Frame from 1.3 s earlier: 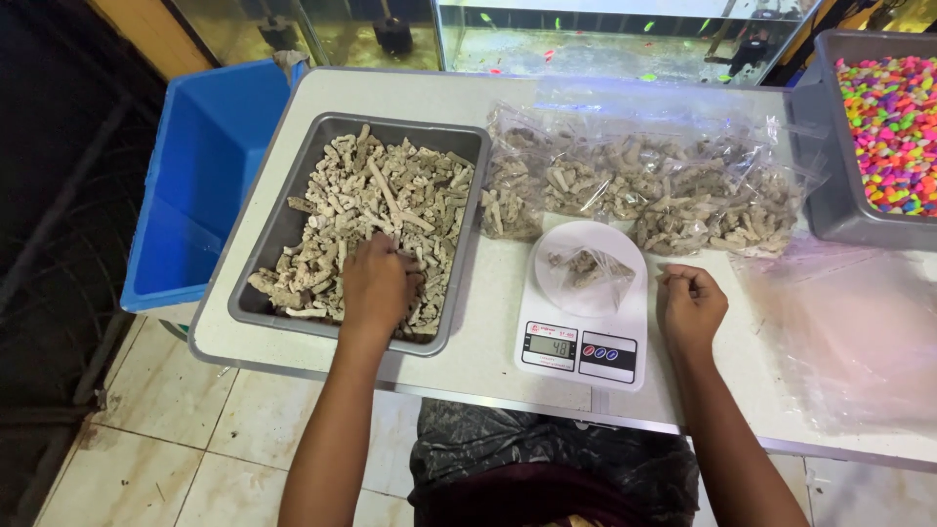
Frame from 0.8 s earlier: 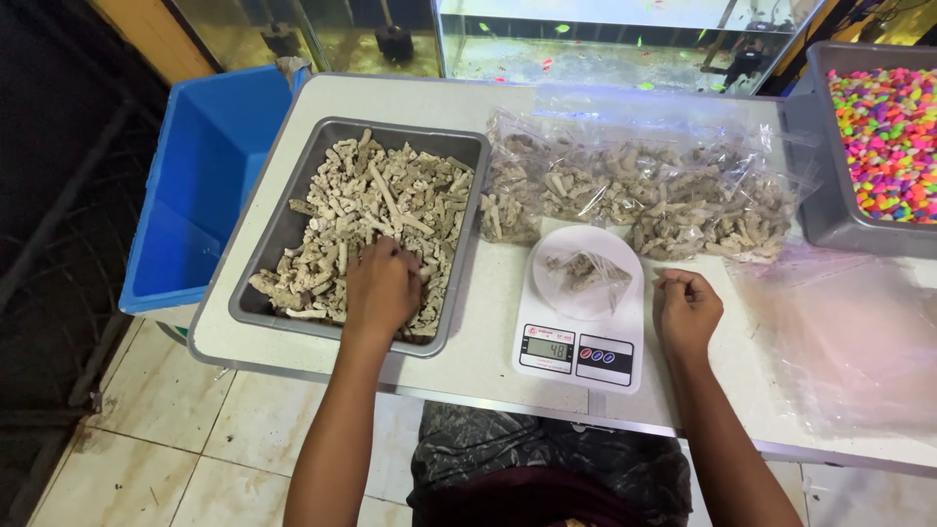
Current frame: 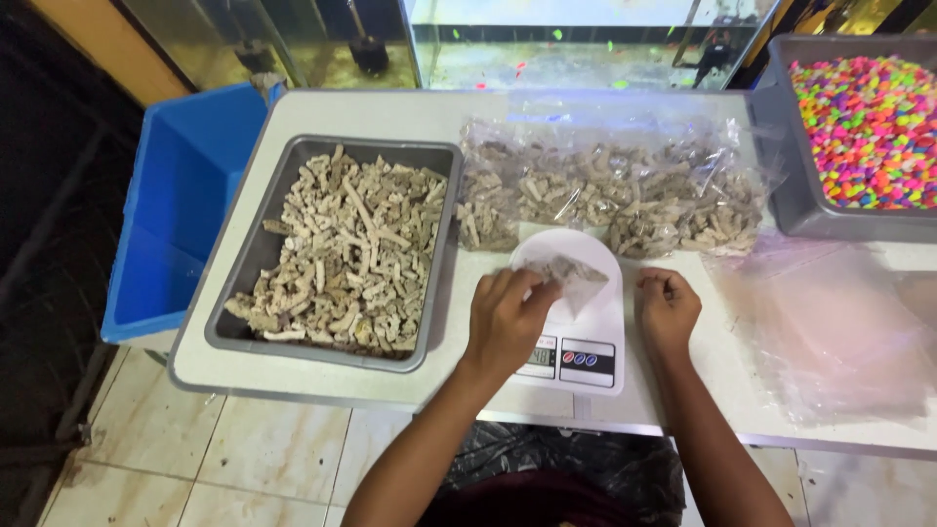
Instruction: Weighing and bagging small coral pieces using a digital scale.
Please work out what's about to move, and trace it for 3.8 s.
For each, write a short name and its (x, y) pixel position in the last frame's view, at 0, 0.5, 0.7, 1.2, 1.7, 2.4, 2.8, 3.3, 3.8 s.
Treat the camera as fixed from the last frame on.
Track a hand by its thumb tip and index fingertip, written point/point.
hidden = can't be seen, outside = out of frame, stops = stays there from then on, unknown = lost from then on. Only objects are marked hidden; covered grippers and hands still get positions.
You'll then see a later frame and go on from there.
small beige coral piece: hidden hidden hidden hidden hidden (536, 304) (562, 291) (573, 300) (573, 300)
left hand: (559, 285)/(553, 293) (433, 288)/(427, 278) (395, 283)/(382, 264) (394, 275)/(402, 274) (395, 270)/(402, 276) (520, 313)/(534, 308) (558, 290)/(559, 295) (534, 302)/(538, 319) (488, 336)/(495, 347)
right hand: (657, 282)/(642, 275) (654, 282)/(640, 274) (654, 282)/(639, 273) (652, 281)/(639, 272) (651, 282)/(639, 272) (653, 283)/(639, 275) (653, 283)/(640, 275) (651, 286)/(639, 277) (674, 254)/(741, 231)

